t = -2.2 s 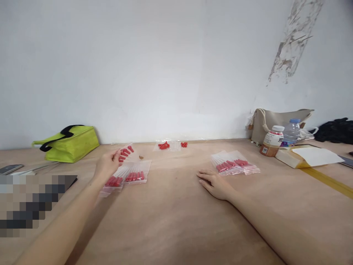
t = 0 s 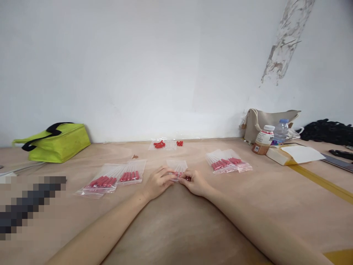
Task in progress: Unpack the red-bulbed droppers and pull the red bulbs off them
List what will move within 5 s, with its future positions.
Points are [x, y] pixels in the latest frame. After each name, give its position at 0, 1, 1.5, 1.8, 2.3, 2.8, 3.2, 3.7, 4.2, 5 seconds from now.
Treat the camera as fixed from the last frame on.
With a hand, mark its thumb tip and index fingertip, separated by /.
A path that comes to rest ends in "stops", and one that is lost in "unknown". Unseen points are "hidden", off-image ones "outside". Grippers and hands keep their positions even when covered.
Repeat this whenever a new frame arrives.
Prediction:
clear zip bag: [177, 169] [179, 169] [178, 171] [179, 177] [176, 177] [175, 178] stops
bunch of red-bulbed droppers: hidden hidden hidden hidden hidden hidden hidden [179, 178] [188, 175] [205, 156]
left hand: [175, 181]/[178, 179] [174, 179]/[178, 180] [180, 190]/[184, 184] [172, 182]/[176, 170] [171, 182]/[174, 170] [173, 182]/[172, 172] [173, 180]/[172, 173] [172, 180]/[172, 173] [170, 184]/[172, 174] [168, 184]/[170, 174]
right hand: [180, 179]/[179, 182] [180, 179]/[178, 181] [186, 174]/[182, 174] [192, 177]/[186, 177] [187, 179]/[186, 177] [184, 185]/[184, 179] [184, 189]/[184, 182] [186, 184]/[184, 177] [189, 173]/[192, 170] [208, 159]/[204, 157]

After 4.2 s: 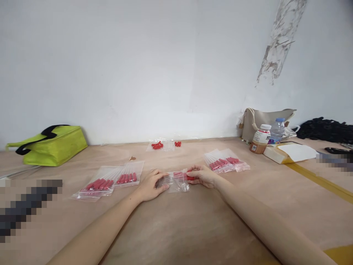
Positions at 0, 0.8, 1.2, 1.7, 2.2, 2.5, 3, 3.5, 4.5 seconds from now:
clear zip bag: [174, 182] [174, 182] [175, 181] [175, 182] [177, 186] [176, 189] [175, 191] stops
bunch of red-bulbed droppers: [186, 177] [202, 157] [195, 165] [192, 169] stops
bunch of red-bulbed droppers: [175, 174] [175, 174] [175, 174] [175, 174] [176, 179] [178, 182] [183, 186] [192, 177] [197, 164]
left hand: [168, 186]/[170, 176] [166, 186]/[168, 175] [166, 185]/[168, 175] [166, 185]/[169, 175] [167, 183]/[169, 176] [168, 185]/[171, 172] [169, 187]/[173, 178] [169, 187]/[172, 177] [181, 201]/[186, 185]
right hand: [187, 174]/[190, 171] [206, 160]/[201, 157] [197, 173]/[191, 173] [196, 174]/[191, 171] [192, 180]/[190, 179] [183, 186]/[184, 181] [187, 193]/[192, 187] [196, 181]/[197, 176] [198, 168]/[191, 167]

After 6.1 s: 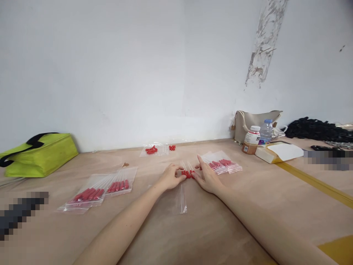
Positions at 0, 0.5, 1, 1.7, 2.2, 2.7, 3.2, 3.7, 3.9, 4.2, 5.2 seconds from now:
clear zip bag: [174, 201] [166, 200] [147, 182] [126, 182] [107, 182] stops
clear zip bag: [121, 181] [121, 181] [121, 181] [121, 181] [135, 178] [155, 179] [157, 178] [158, 178] [158, 179] [159, 179] [153, 183]
left hand: [185, 178]/[184, 172] [166, 186]/[165, 183] [140, 172]/[139, 171] unknown
right hand: [195, 173]/[197, 156] [182, 191]/[182, 185] [183, 189]/[181, 184] [191, 178]/[190, 161] [194, 173]/[202, 155] [188, 181]/[185, 182] [173, 184]/[169, 185] [173, 183]/[170, 186] [174, 183]/[173, 185] [172, 183]/[172, 186] [171, 187]/[166, 188]

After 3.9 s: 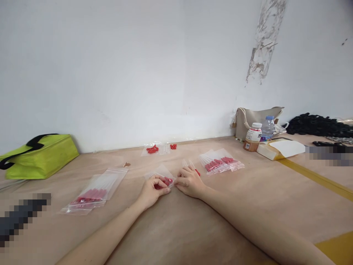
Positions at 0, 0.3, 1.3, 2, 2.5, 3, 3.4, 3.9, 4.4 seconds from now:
clear zip bag: [161, 178] [161, 179] [156, 183] [165, 188] stops
bunch of red-bulbed droppers: hidden hidden hidden hidden [167, 186] [177, 178] [199, 156] [192, 167] [199, 170]
left hand: [170, 189]/[167, 190] [172, 184]/[173, 185] [168, 186]/[170, 189] [157, 191]/[161, 182] [160, 192]/[164, 186] [157, 193]/[161, 186] stops
right hand: [176, 181]/[175, 184] [175, 182]/[175, 185] [174, 186]/[169, 187] [177, 189]/[171, 181] [171, 190]/[168, 187] [182, 178]/[179, 175] [203, 159]/[201, 155] [196, 170]/[191, 168] [193, 172]/[190, 172]

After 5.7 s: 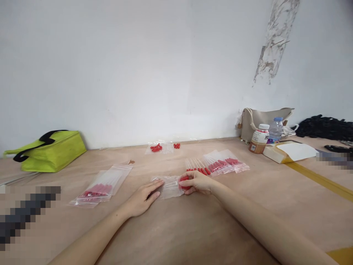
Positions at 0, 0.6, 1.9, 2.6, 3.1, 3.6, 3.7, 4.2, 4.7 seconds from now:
clear zip bag: [168, 187] [157, 186] [155, 188] stops
bunch of red-bulbed droppers: [181, 183] [197, 154] [184, 170] stops
left hand: [160, 193]/[165, 181] [152, 185]/[157, 181] [166, 188]/[170, 179] [181, 161]/[180, 157] [174, 169]/[176, 165] [182, 168]/[179, 166] [182, 167]/[179, 166] [167, 193]/[173, 183] [150, 177]/[151, 171]
right hand: [180, 184]/[180, 181] [197, 152]/[196, 150] [183, 173]/[183, 173] [183, 172]/[183, 171] [184, 175]/[186, 172] [195, 174]/[194, 175] [195, 174]/[195, 176] [193, 178]/[191, 179] [194, 178]/[192, 180]

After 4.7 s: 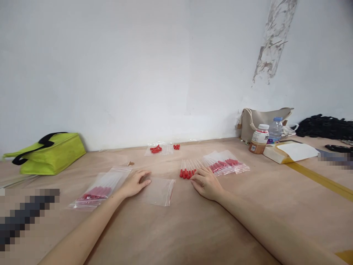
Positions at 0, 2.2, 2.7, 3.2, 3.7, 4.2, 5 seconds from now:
clear zip bag: [156, 191] hidden [121, 179] stops
clear zip bag: [100, 190] [136, 171] [172, 197] [176, 204] [174, 210] [175, 209] [167, 210]
left hand: [150, 179]/[150, 173] [125, 165]/[118, 156] [166, 201]/[164, 203] [178, 212]/[181, 191] [183, 190]/[192, 190] [187, 193]/[187, 195] [183, 196]/[182, 199]
right hand: [194, 180]/[191, 182] [191, 183]/[189, 183] [185, 190]/[182, 185] [189, 201]/[186, 186] [185, 204]/[186, 189] [185, 198]/[189, 189] [188, 197]/[189, 203]

